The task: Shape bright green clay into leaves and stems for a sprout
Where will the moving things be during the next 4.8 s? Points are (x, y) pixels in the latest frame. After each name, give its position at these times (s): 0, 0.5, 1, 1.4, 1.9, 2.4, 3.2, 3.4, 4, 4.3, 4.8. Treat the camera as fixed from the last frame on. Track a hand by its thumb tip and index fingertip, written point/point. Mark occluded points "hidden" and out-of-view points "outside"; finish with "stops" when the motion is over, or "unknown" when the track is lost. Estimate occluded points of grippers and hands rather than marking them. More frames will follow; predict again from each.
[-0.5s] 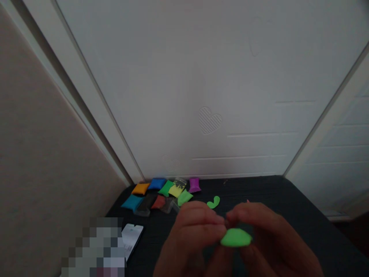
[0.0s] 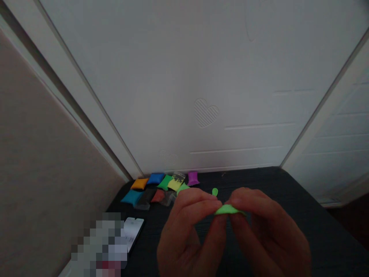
bright green clay piece: (229, 210) (237, 215) (246, 219) (246, 219) (240, 215) (239, 210) (241, 211) (238, 211) (235, 210) (234, 209) (237, 220)
left hand: (219, 215)/(222, 209) (219, 221)/(224, 213) (226, 227)/(233, 220) (224, 226)/(233, 216) (220, 221)/(225, 212) (219, 222)/(226, 215) (219, 220)/(227, 213) (219, 224)/(225, 210) (213, 217)/(222, 209) (217, 216)/(223, 208) (220, 224)/(226, 221)
right hand: (234, 219)/(233, 205) (237, 222)/(233, 209) (237, 223)/(233, 213) (234, 222)/(230, 215) (230, 222)/(228, 208) (231, 217)/(229, 206) (230, 217)/(227, 210) (229, 219)/(227, 210) (229, 218)/(227, 203) (231, 218)/(232, 206) (233, 227)/(235, 215)

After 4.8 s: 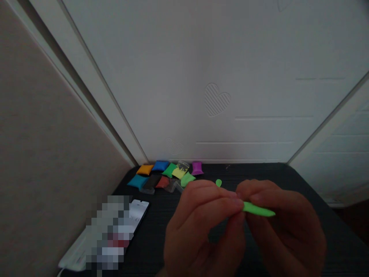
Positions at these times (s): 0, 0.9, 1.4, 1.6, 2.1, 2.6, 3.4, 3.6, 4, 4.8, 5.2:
bright green clay piece: (255, 209) (254, 211) (250, 211) (249, 210) (249, 211) (245, 210) (244, 211) (244, 211) (244, 212) (242, 213) (247, 201)
left hand: (235, 212)/(245, 209) (236, 211)/(245, 213) (242, 215)/(241, 212) (237, 215)/(241, 210) (234, 212)/(244, 212) (232, 215)/(243, 213) (240, 212)/(239, 210) (239, 213)/(237, 212) (236, 214)/(241, 213) (238, 212)/(238, 210) (235, 215)/(241, 199)
right hand: (248, 216)/(257, 204) (248, 218)/(249, 204) (249, 218)/(244, 200) (246, 218)/(239, 204) (248, 218)/(244, 201) (247, 221)/(246, 205) (247, 219)/(246, 202) (246, 220)/(243, 204) (246, 223)/(241, 207) (244, 223)/(234, 207) (246, 213)/(250, 197)

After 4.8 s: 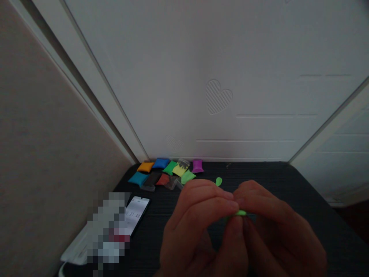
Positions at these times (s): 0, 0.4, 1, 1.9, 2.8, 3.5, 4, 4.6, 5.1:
bright green clay piece: (241, 212) (246, 200) (244, 196) (243, 195) (241, 194) (239, 193) (239, 195) (239, 199) (238, 202)
left hand: (237, 211)/(236, 209) (234, 213)/(239, 198) (233, 204)/(240, 199) (234, 203)/(241, 196) (233, 203)/(239, 196) (232, 202)/(241, 192) (231, 202)/(238, 192) (230, 207)/(239, 197) (231, 208)/(238, 200)
right hand: (243, 221)/(233, 206) (245, 212)/(249, 196) (252, 208)/(253, 194) (250, 205)/(251, 192) (246, 204)/(248, 187) (244, 204)/(246, 190) (243, 205)/(245, 189) (243, 205)/(248, 189) (243, 206)/(249, 191)

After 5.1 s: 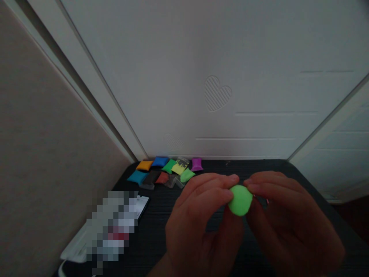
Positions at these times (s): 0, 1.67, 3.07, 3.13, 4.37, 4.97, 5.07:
bright green clay piece: (240, 200) (248, 207) (236, 178) (237, 180) (250, 196) (243, 199) (243, 199)
left hand: (232, 206)/(241, 198) (237, 213)/(234, 210) (225, 191)/(223, 166) (224, 190)/(222, 166) (233, 218)/(246, 211) (227, 214)/(238, 206) (227, 214)/(238, 206)
right hand: (244, 204)/(251, 188) (247, 208)/(259, 193) (246, 184)/(242, 172) (243, 191)/(240, 167) (253, 221)/(251, 169) (248, 207)/(249, 195) (246, 211)/(244, 198)

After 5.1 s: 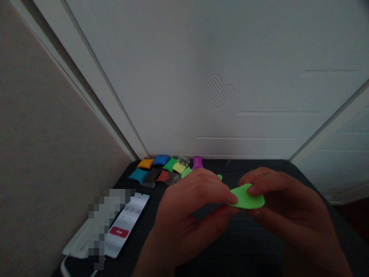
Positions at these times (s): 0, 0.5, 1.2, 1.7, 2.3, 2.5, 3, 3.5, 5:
bright green clay piece: (247, 198) (239, 194) (239, 192) (239, 191) (239, 192) (236, 189) stops
left hand: (231, 213)/(243, 204) (232, 209)/(239, 197) (232, 202)/(234, 191) (232, 195)/(234, 195) (232, 199)/(234, 198) (229, 199)/(230, 181) (229, 198)/(233, 192) stops
right hand: (249, 210)/(249, 197) (244, 205)/(241, 198) (241, 200)/(239, 195) (240, 197)/(239, 190) (238, 200)/(237, 192) (241, 196)/(240, 192) (236, 192)/(238, 191) (241, 188)/(237, 188) (241, 187)/(236, 188)

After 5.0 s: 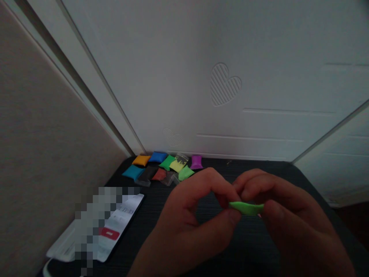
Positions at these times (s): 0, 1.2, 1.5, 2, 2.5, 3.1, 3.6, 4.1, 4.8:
bright green clay piece: (247, 208) (234, 179) (234, 182) (234, 186) (234, 189) (233, 191) (234, 191) (249, 201) (243, 192)
left hand: (237, 215)/(243, 211) (236, 195)/(225, 167) (230, 195)/(224, 169) (229, 198)/(227, 170) (228, 198)/(227, 170) (228, 199)/(229, 172) (235, 205)/(230, 175) (238, 205)/(243, 198) (233, 201)/(238, 198)
right hand: (256, 209)/(249, 209) (245, 197)/(246, 189) (239, 206)/(242, 191) (244, 206)/(246, 197) (242, 204)/(241, 200) (244, 202)/(238, 200) (239, 205)/(235, 197) (252, 208)/(248, 200) (251, 204)/(242, 195)

